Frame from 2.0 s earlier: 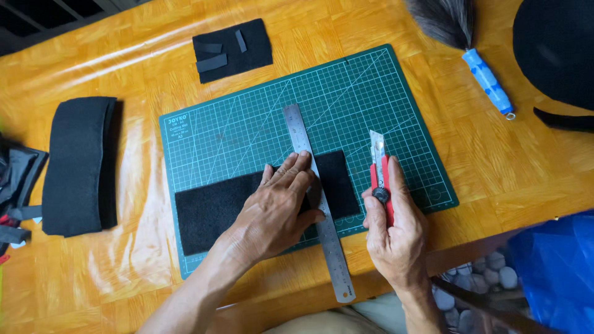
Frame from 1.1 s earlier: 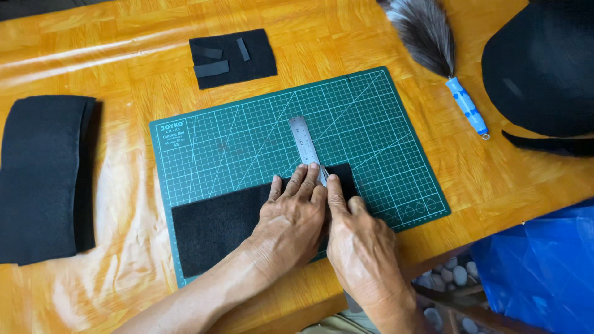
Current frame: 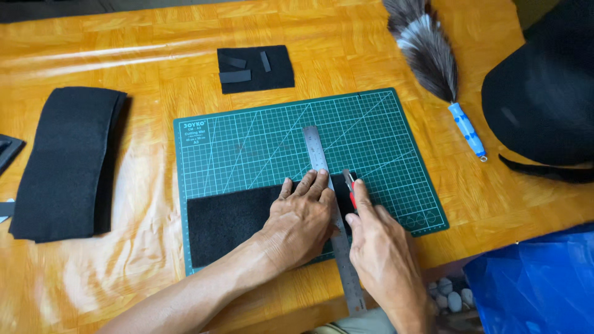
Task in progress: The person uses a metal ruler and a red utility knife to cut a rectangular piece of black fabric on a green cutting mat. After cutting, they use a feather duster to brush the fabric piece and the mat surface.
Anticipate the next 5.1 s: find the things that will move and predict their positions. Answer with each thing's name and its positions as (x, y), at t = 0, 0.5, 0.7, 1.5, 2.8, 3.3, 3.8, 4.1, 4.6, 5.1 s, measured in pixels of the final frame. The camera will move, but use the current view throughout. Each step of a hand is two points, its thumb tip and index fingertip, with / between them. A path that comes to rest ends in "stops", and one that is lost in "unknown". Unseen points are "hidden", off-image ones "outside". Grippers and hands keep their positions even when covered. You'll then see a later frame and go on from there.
red utility knife: (353, 196) (342, 201) (349, 221) (342, 195) (404, 176) (373, 187) (342, 198) (340, 200) (354, 224) (341, 194)
right hand: (348, 220)/(356, 178) (344, 230)/(344, 195) (345, 252)/(349, 213) (342, 218)/(345, 180) (368, 203)/(412, 164) (364, 215)/(378, 171) (346, 226)/(345, 186) (347, 233)/(345, 192) (352, 259)/(357, 214) (341, 224)/(345, 184)

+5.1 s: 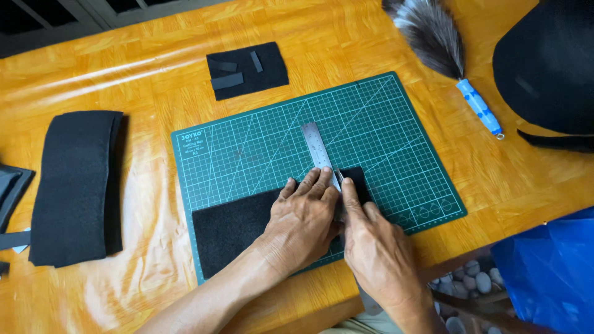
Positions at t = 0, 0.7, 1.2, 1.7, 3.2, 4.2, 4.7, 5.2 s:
red utility knife: (343, 190) (345, 190) (343, 190) (379, 230) (395, 187) (381, 196) stops
long black fabric rectangle: (269, 224) (268, 223) (267, 224) (270, 227) (267, 237) (256, 230) stops
small black fabric offcut: hidden hidden hidden (359, 196) (408, 168) (359, 102) (298, 47) (298, 47)
right hand: (346, 222)/(347, 179) (346, 221)/(347, 180) (349, 219)/(343, 178) (378, 266)/(383, 207) (387, 204)/(403, 183) (368, 99)/(366, 81) (314, 40)/(319, 18) (379, 207)/(376, 177)

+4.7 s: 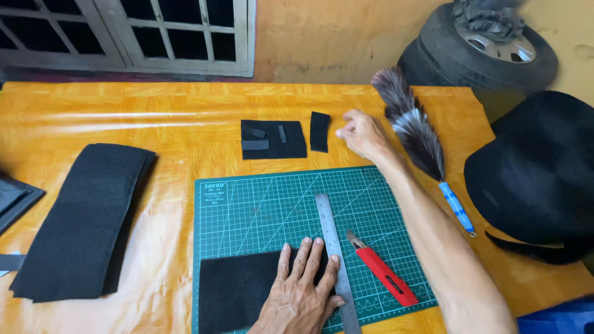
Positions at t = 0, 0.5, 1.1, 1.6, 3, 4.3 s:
red utility knife: (384, 274) (386, 271) (455, 245) stops
metal ruler: (338, 267) (338, 267) (338, 267) (376, 277) (425, 229) (425, 229)
long black fabric rectangle: (265, 289) (270, 293) (277, 301) (284, 287) (277, 317) (278, 291)
feather duster with blue handle: (416, 136) (416, 136) (416, 136) (416, 136) (483, 106) hidden
left hand: (345, 299)/(336, 256) (346, 301)/(343, 259) (333, 300)/(322, 243) (254, 295)/(220, 245) (207, 320)/(208, 312) (220, 319)/(218, 316)
right hand: (338, 132)/(343, 117) (382, 285)/(381, 256) (397, 282)/(415, 251) (391, 328)/(391, 294) (489, 189)/(494, 195) unknown

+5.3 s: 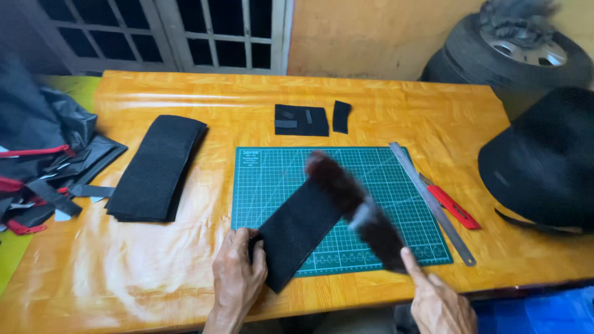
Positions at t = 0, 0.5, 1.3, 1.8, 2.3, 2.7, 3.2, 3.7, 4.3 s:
long black fabric rectangle: (297, 232) (299, 230) (298, 236) (301, 246) (321, 221) (309, 229) (304, 230) (307, 226) (301, 229)
feather duster with blue handle: (369, 221) (394, 211) (368, 241) (406, 230) (425, 221) (330, 267) (387, 218) (327, 273) (351, 240)
left hand: (257, 245)/(256, 239) (258, 243)/(257, 239) (264, 244)/(256, 239) (331, 228)/(351, 185) (281, 204)/(270, 181) (271, 249)/(264, 234) (273, 248)/(263, 231) (267, 250)/(261, 243) (272, 246)/(261, 238)
right hand: (420, 295)/(403, 250) (427, 304)/(404, 258) (430, 306)/(411, 262) (432, 308)/(432, 273) (445, 287)/(454, 261) (402, 326)/(371, 276) (429, 309)/(401, 257) (407, 332)/(378, 285) (421, 304)/(388, 270)

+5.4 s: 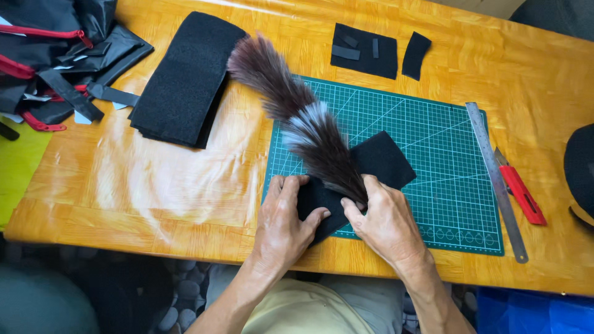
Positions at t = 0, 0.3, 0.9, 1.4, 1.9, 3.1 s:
long black fabric rectangle: (353, 186) (353, 186) (353, 186) (402, 196) (379, 207) (236, 234)
feather duster with blue handle: (314, 134) (310, 136) (446, 169) (543, 184) (488, 200) (420, 191)
left hand: (326, 213)/(308, 177) (326, 214)/(308, 177) (326, 211)/(310, 181) (349, 230)/(365, 221) (339, 246)/(345, 246) (297, 187)/(273, 155)
right hand: (348, 199)/(356, 187) (354, 200)/(355, 181) (457, 251)/(455, 215) (541, 280)/(542, 256) (492, 300)/(480, 241) (450, 279)/(431, 235)

